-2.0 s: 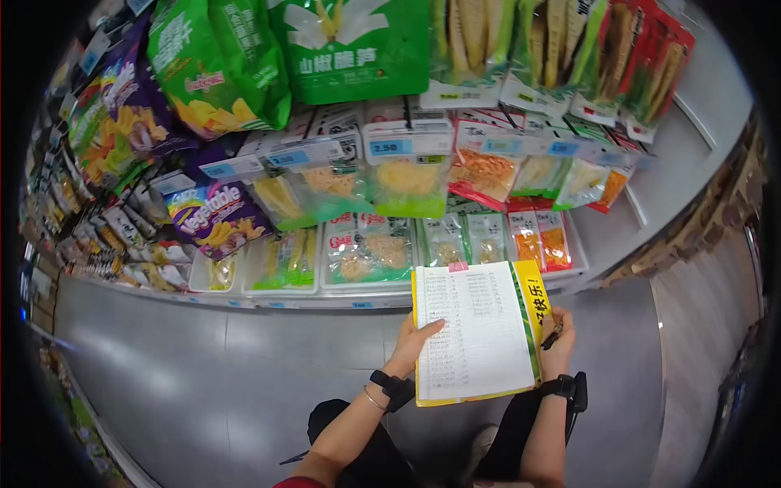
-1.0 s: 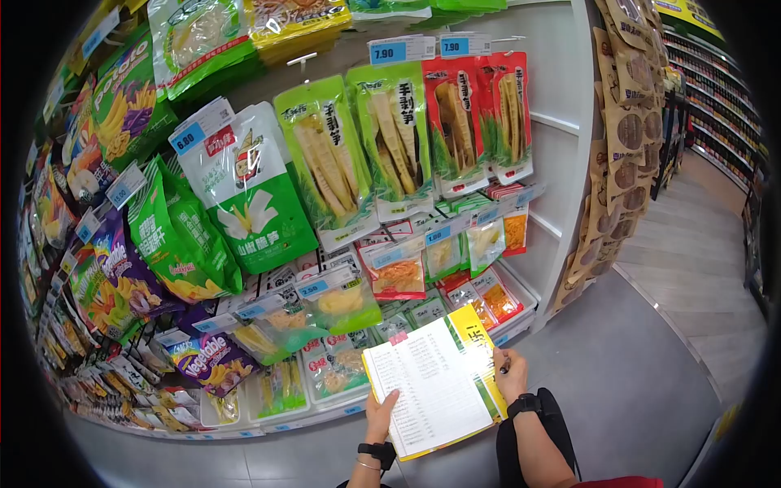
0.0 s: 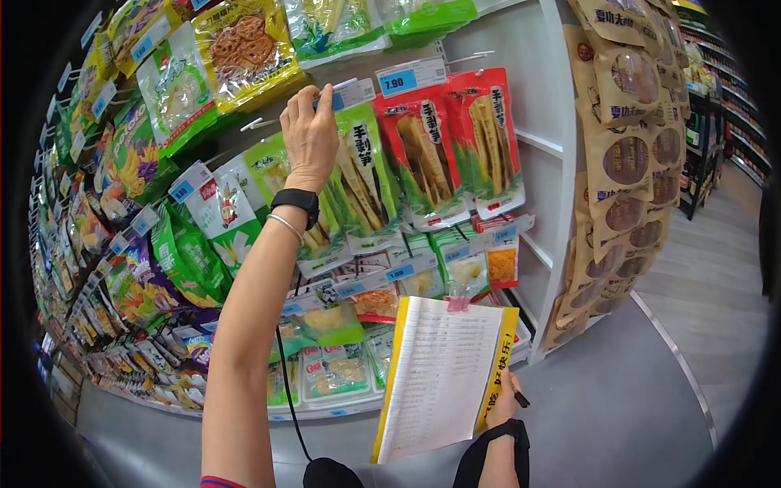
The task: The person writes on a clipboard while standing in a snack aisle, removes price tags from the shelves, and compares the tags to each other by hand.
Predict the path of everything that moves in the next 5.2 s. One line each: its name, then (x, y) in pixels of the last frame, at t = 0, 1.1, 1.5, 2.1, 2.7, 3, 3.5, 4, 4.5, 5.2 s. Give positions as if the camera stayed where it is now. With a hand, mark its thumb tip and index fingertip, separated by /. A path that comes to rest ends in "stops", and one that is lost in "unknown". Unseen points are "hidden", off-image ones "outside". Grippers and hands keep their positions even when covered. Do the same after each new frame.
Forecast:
yellow clipboard with handwritten sheets: (442, 377) (435, 382) (438, 381) (436, 381) (438, 380) (438, 378) (438, 384) (446, 409) (397, 415) (497, 460)
black pen: (520, 398) (522, 402) (524, 402) (521, 403) (522, 403) (521, 403) (525, 405) (531, 413) (485, 411) (504, 381)
left hand: (328, 113)/(329, 88) (312, 107)/(306, 108) (314, 109)/(308, 115) (374, 87)/(377, 79) (400, 93)/(398, 75) (399, 96)/(405, 73) (391, 110)/(401, 90) (411, 414)/(415, 412) (405, 422)/(408, 419) (353, 318)/(352, 311)
right hand: (507, 371)/(498, 376) (509, 373)/(500, 378) (511, 374)/(502, 379) (509, 373)/(502, 378) (511, 373)/(502, 377) (511, 373)/(503, 377) (513, 375)/(505, 379) (517, 380)/(509, 383) (466, 388)/(467, 392) (525, 376)/(504, 384)

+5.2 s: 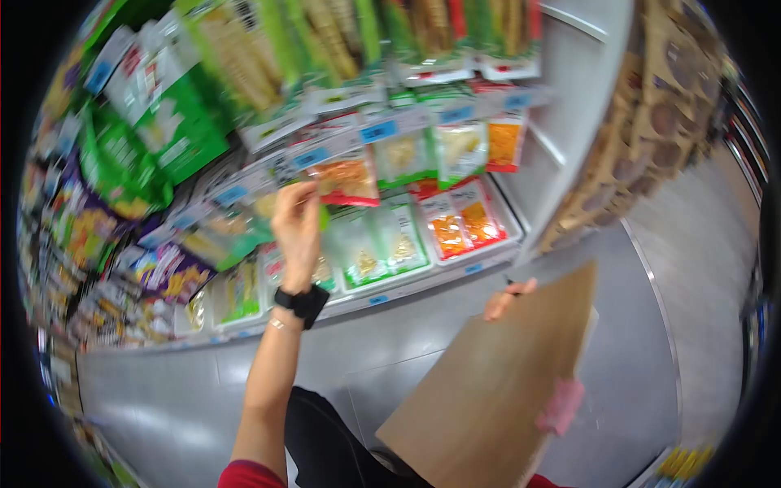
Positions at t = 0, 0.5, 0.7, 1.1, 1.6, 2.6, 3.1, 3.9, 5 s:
yellow clipboard with handwritten sheets: (503, 393) (498, 389) (497, 392) (497, 396) (495, 398) (491, 349) (493, 347) (482, 349) (474, 354)
black pen: (511, 288) (505, 289) (504, 292) (504, 295) (501, 297) (494, 289) (489, 287) (482, 288) hidden
left hand: (315, 197)/(313, 188) (305, 174)/(290, 161) (303, 174)/(288, 162) (291, 165)/(289, 168) (288, 163)/(285, 166) (279, 171)/(273, 164) (91, 90)/(90, 82) (89, 90)/(90, 82) (92, 78)/(94, 71)
right hand: (537, 285)/(511, 292) (529, 283)/(505, 291) (530, 283)/(505, 294) (530, 288)/(503, 295) (528, 290)/(501, 297) (514, 284)/(492, 289) (506, 279)/(485, 287) (501, 277)/(479, 286) (490, 281)/(473, 291)

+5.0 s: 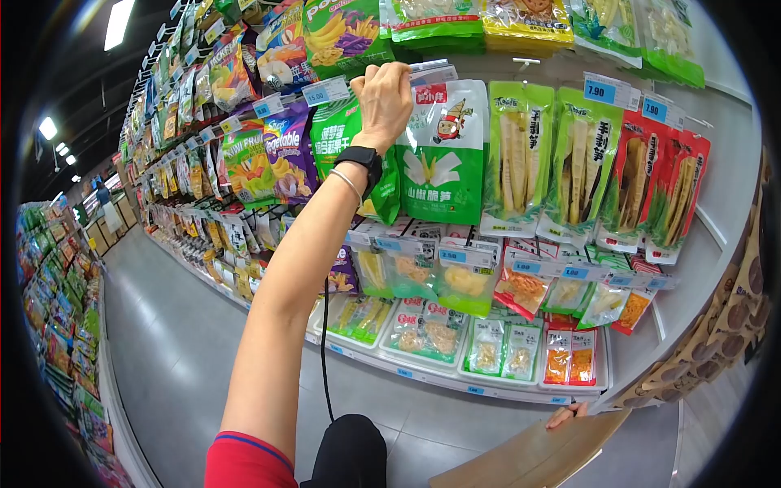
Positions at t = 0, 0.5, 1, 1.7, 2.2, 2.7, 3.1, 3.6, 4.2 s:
yellow clipboard with handwritten sheets: (549, 454) (535, 465) (536, 479) outside outside (549, 426) (521, 404) (519, 396) (508, 420)
black pen: hidden (574, 410) (580, 414) (588, 419) (584, 419) (620, 448) (592, 434) (589, 432) (622, 445)
blue and white 6.80 price tag: (427, 73) (421, 65) (450, 239) (458, 358) stops

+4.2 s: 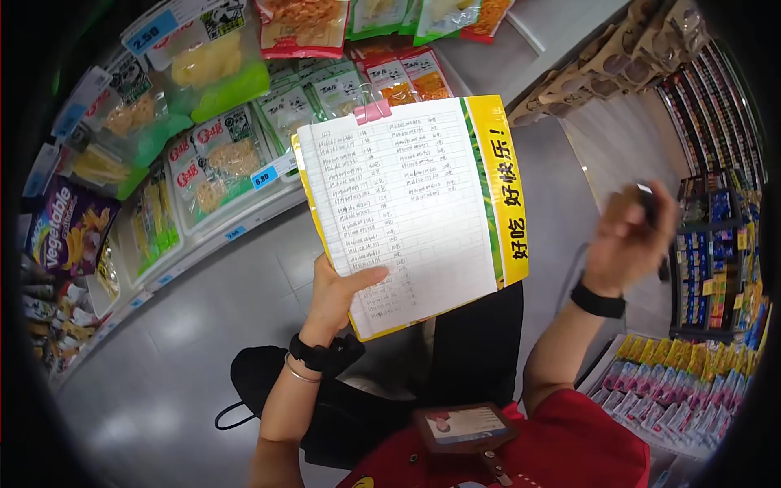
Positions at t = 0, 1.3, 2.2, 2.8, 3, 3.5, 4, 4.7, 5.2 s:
yellow clipboard with handwritten sheets: (412, 210) (397, 226) (398, 233) (405, 233) (407, 233) (408, 237) (403, 233) (409, 238) (407, 242)
black pen: (646, 205) (595, 203) (480, 207) (495, 217) (492, 222) (493, 228) (492, 221) (504, 211) (504, 223)
left hand: (386, 272)/(380, 243) (371, 261)/(370, 223) (375, 259)/(372, 234) (377, 261)/(373, 232) (379, 262)/(374, 233) (384, 258)/(374, 234) (381, 257)/(373, 232) (389, 260)/(382, 236) (396, 263)/(392, 239)
right hand: (671, 220)/(653, 188) (568, 166)/(570, 172) (429, 200)/(449, 199) (433, 207)/(462, 217) (431, 210)/(461, 220) (430, 214)/(458, 224) (429, 210)/(457, 222) (465, 189)/(478, 203) (463, 202)/(486, 214)

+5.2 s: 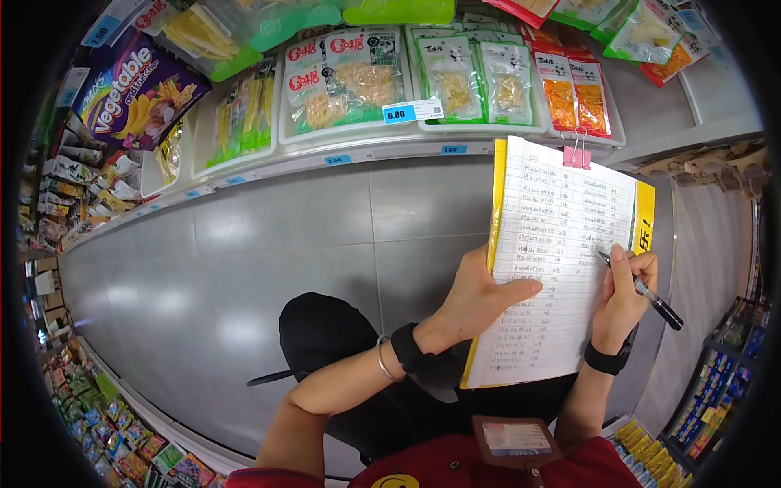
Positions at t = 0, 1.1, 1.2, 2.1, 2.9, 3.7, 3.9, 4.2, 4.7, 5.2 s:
right hand: (616, 249)/(630, 271) (599, 251)/(619, 279) (598, 251)/(618, 278) (603, 253)/(617, 279) (597, 255)/(612, 279) (613, 257)/(627, 284) (611, 255)/(627, 282) (608, 256)/(624, 283) stops

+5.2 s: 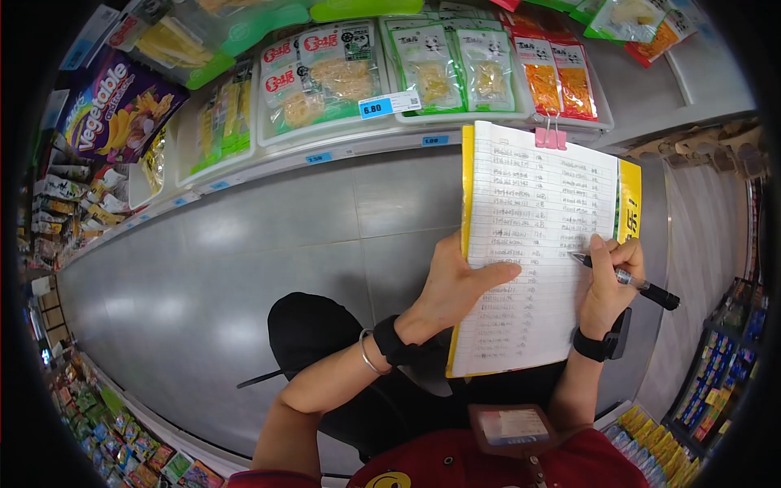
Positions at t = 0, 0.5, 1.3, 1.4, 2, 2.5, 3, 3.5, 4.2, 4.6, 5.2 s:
black pen: (627, 278) (629, 285) (628, 285) (625, 283) (632, 284) (653, 291) (635, 279) (632, 277) stops
right hand: (594, 240)/(611, 268) (591, 243)/(608, 269) (590, 245)/(604, 270) (589, 244)/(604, 270) (596, 245)/(611, 271) (641, 245)/(636, 251) (602, 237)/(617, 252) (597, 234)/(617, 253) (595, 235)/(614, 257) stops

